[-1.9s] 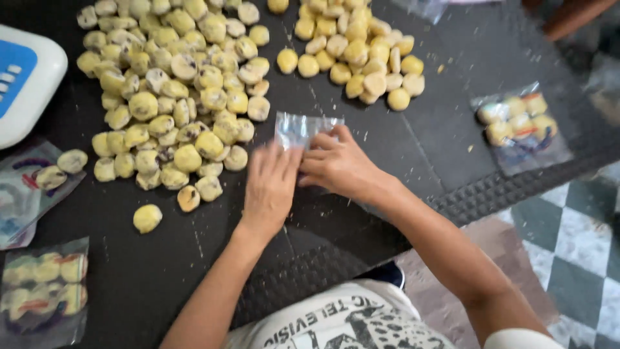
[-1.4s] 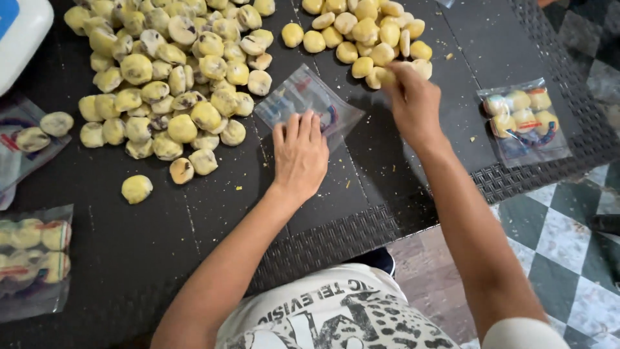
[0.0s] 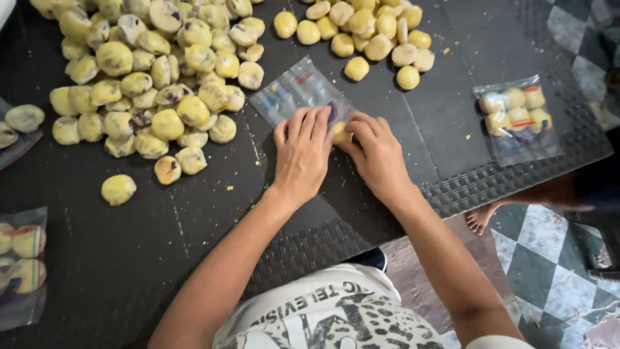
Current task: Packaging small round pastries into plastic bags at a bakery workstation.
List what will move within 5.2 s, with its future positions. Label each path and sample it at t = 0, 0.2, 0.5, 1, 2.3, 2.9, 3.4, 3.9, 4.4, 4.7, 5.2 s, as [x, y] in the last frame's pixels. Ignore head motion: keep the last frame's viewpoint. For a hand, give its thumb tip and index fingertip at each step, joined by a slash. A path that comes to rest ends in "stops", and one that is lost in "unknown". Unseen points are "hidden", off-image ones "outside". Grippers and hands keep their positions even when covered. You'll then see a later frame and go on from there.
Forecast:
clear printed plastic bag: [302, 102] [301, 102] [303, 102] [303, 104] [305, 104] [301, 107] [314, 104] [300, 102] [306, 117] [322, 138] [303, 121]
round yellow pastry: hidden hidden hidden hidden [280, 86] [274, 97] [276, 96] [278, 95] [282, 100] [296, 115] [273, 123]
round yellow pastry: [340, 132] [337, 127] hidden hidden [304, 83] [299, 90] [302, 94] [305, 99] [308, 104] [320, 117] [293, 110]
round yellow pastry: [408, 78] [408, 78] [408, 78] [365, 143] [319, 100] [321, 95] [334, 88] [332, 97] [329, 106] [344, 122] [311, 98]
left hand: [332, 132]/[330, 108] [334, 135]/[329, 109] [333, 138]/[333, 111] [331, 131]/[335, 115] [275, 125]/[284, 99] [300, 124]/[317, 101] [330, 97]/[323, 84] [279, 135]/[277, 124] [291, 116]/[293, 115] [304, 163]/[308, 139] [320, 141]/[312, 126]
right hand: [338, 141]/[348, 131] [346, 138]/[350, 129] [409, 96]/[404, 87] [358, 153]/[373, 136] [339, 133]/[334, 103] [341, 133]/[331, 100] [340, 141]/[332, 109] [292, 122]/[282, 93] [319, 148]/[318, 146] [366, 30]/[361, 0] [374, 105]/[381, 89]

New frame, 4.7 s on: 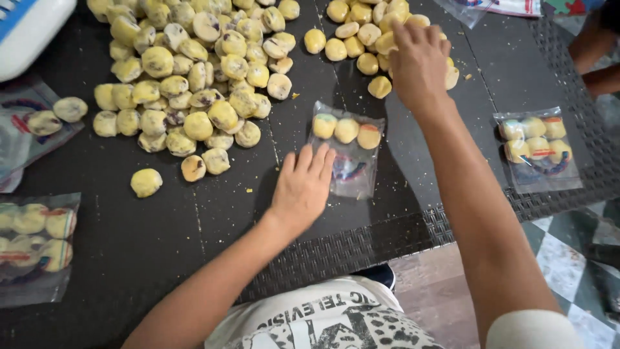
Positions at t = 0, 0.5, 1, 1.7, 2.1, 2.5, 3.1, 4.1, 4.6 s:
clear printed plastic bag: [346, 150] [329, 132] [331, 131] [325, 131] [323, 131] [319, 133] [318, 131] [334, 137] [344, 131]
round yellow pastry: [324, 126] [301, 132] [296, 129] [296, 129] [296, 129] [296, 129] [296, 129] [314, 116] [324, 112]
round yellow pastry: [346, 130] [320, 121] [316, 119] [316, 119] [316, 119] [316, 119] [316, 119] [335, 116] [348, 114]
round yellow pastry: [368, 137] [339, 111] [337, 113] [337, 113] [337, 113] [337, 113] [337, 113] [359, 121] [370, 122]
round yellow pastry: hidden [393, 119] hidden hidden hidden hidden hidden [311, 142] [319, 128]
round pale yellow pastry: hidden [412, 94] [412, 94] [353, 160] hidden hidden hidden [333, 139] [339, 137]
round yellow pastry: [379, 87] [379, 87] [379, 87] [379, 87] [377, 93] [381, 173] [356, 157] [354, 140] [362, 141]
left hand: [326, 172]/[332, 149] [343, 152]/[337, 138] [346, 161]/[346, 136] [348, 152]/[347, 131] [357, 159]/[356, 132] [347, 154]/[354, 139] [346, 160]/[353, 144] [309, 157]/[304, 140] [314, 143]/[316, 141]
right hand: [395, 51]/[394, 23] [399, 123]/[407, 108] [407, 116]/[401, 116] [360, 152]/[364, 156] [376, 100]/[380, 74] [373, 182]/[388, 168] [362, 167]/[373, 153] [359, 171]/[359, 169] [359, 175]/[358, 170]

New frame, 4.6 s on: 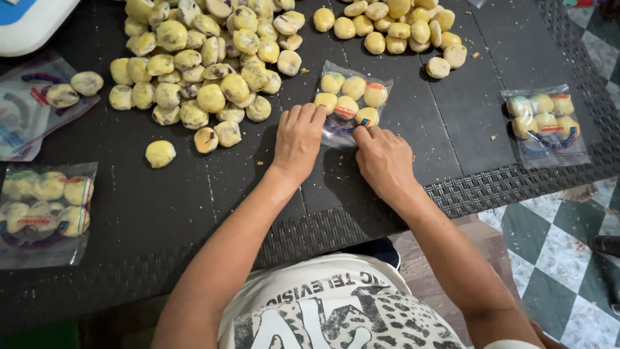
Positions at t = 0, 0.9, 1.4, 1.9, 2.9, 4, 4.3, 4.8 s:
clear printed plastic bag: [350, 105] [441, 129] [555, 93] hidden hidden hidden [534, 97] [534, 97]
clear printed plastic bag: hidden hidden hidden [98, 110] [302, 153] [313, 159] [328, 157] [316, 108]
clear printed plastic bag: hidden hidden hidden hidden [112, 120] [92, 115] [88, 113] [95, 148]
left hand: [321, 117]/[323, 114] [115, 111]/[112, 91] [185, 75]/[184, 73] [50, 108]/[62, 106] [66, 91]/[67, 90] [34, 35]/[57, 61] [157, 128]/[137, 103] [282, 126]/[296, 134]
right hand: [364, 150]/[363, 144] [483, 117]/[494, 128] [577, 96]/[566, 98] [359, 145]/[352, 108] [324, 155]/[333, 162] [336, 163]/[348, 163] [342, 162]/[360, 168] [324, 139]/[347, 156]

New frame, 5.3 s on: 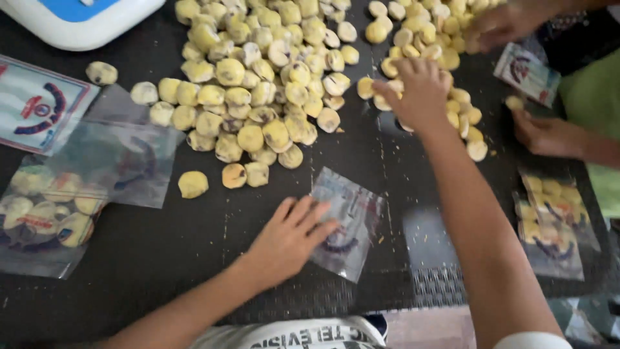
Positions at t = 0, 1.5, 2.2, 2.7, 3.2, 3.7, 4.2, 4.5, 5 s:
clear printed plastic bag: [344, 221] [319, 207] [334, 205] [345, 193] [353, 193] [353, 198] [350, 193] [349, 191] [347, 189]
round yellow speckled pastry: [193, 184] [138, 161] [152, 163] stops
round yellow pastry: hidden hidden hidden [419, 189] [419, 189] [416, 187] [382, 252] [371, 229] [365, 222]
round yellow pastry: hidden hidden [412, 167] [412, 167] [412, 167] [412, 167] [412, 167] [412, 167] [394, 240]
left hand: [310, 234]/[335, 222] [316, 262]/[323, 241] [331, 225]/[334, 204] [346, 225]/[349, 201] [361, 232]/[369, 210] [346, 225]/[368, 214] [355, 224]/[371, 204] [363, 229]/[371, 206] [360, 229]/[374, 208]
right hand: [375, 85]/[395, 64] [142, 175]/[143, 149] [375, 187]/[374, 166] [359, 243]/[372, 228] [366, 236]/[375, 228] [408, 194]/[416, 179] [370, 256]/[384, 242] [369, 244]/[369, 235] [388, 246]/[406, 240]

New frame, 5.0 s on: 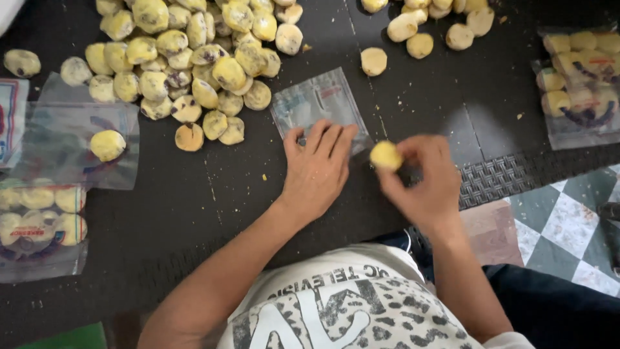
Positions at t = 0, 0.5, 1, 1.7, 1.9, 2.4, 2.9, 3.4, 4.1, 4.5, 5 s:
clear printed plastic bag: [320, 114] [318, 117] [317, 119] [320, 119] [320, 116] [338, 118] [337, 110] [336, 117] [328, 112] [330, 114] [327, 117]
round yellow pastry: hidden hidden hidden [288, 100] [290, 95] [298, 109] stops
round yellow pastry: [340, 143] [332, 136] [323, 130] [315, 96] [317, 92] [322, 95] stops
round yellow pastry: [386, 156] [363, 152] [347, 129] [341, 95] [341, 90] stops
round yellow pastry: [419, 46] [419, 46] [419, 46] [419, 46] [419, 46] [419, 46] [419, 46] [415, 91] hidden hidden hidden
round pale yellow pastry: [402, 27] [402, 27] [402, 27] [402, 27] [402, 27] [402, 27] [402, 27] [402, 27] [402, 27] [393, 24] [378, 162]
left hand: [346, 155]/[355, 127] [349, 155]/[355, 133] [340, 161]/[348, 142] [296, 139]/[308, 118] [299, 134]/[309, 110] [353, 149]/[358, 121] [355, 140]/[358, 117] [344, 146]/[360, 123] [358, 143]/[358, 118] [362, 147]/[361, 126] [360, 145]/[361, 128]
right hand: [380, 165]/[397, 153] [363, 165]/[380, 141] [355, 147]/[356, 148] [355, 154]/[347, 124] [356, 152]/[348, 111] [380, 61]/[370, 48] [368, 148]/[366, 149] [412, 95]/[418, 78] [359, 155]/[361, 147] [387, 32]/[393, 17] [393, 161]/[396, 153]

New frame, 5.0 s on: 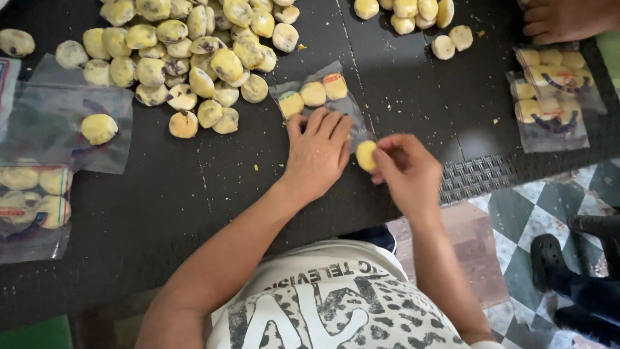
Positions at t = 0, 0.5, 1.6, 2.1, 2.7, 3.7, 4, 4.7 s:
clear printed plastic bag: [320, 109] [318, 110] [348, 108] [355, 104] [345, 94] [335, 114] hidden hidden
round yellow pastry: [291, 105] [291, 105] [318, 86] [328, 80] [319, 81] hidden hidden hidden
round yellow pastry: [313, 94] [313, 94] [342, 88] [352, 88] [344, 81] hidden hidden hidden
round yellow pastry: [335, 86] [335, 86] [367, 93] [375, 96] [368, 83] hidden hidden hidden
round pale yellow pastry: hidden hidden [321, 120] [327, 102] [315, 99] hidden hidden hidden
round pale yellow pastry: [367, 155] [359, 137] [367, 116] [369, 119] hidden hidden hidden hidden
left hand: [350, 137]/[352, 120] [349, 135]/[357, 126] [322, 134]/[317, 111] [318, 114]/[323, 113] [311, 126]/[319, 123] [313, 133]/[314, 130] [105, 90]/[115, 94] [37, 101]/[30, 98]
right hand: [381, 153]/[384, 146] [359, 147]/[375, 120] [364, 149]/[366, 154] [360, 155]/[358, 149] [329, 116]/[322, 98] [367, 127]/[356, 123] unknown

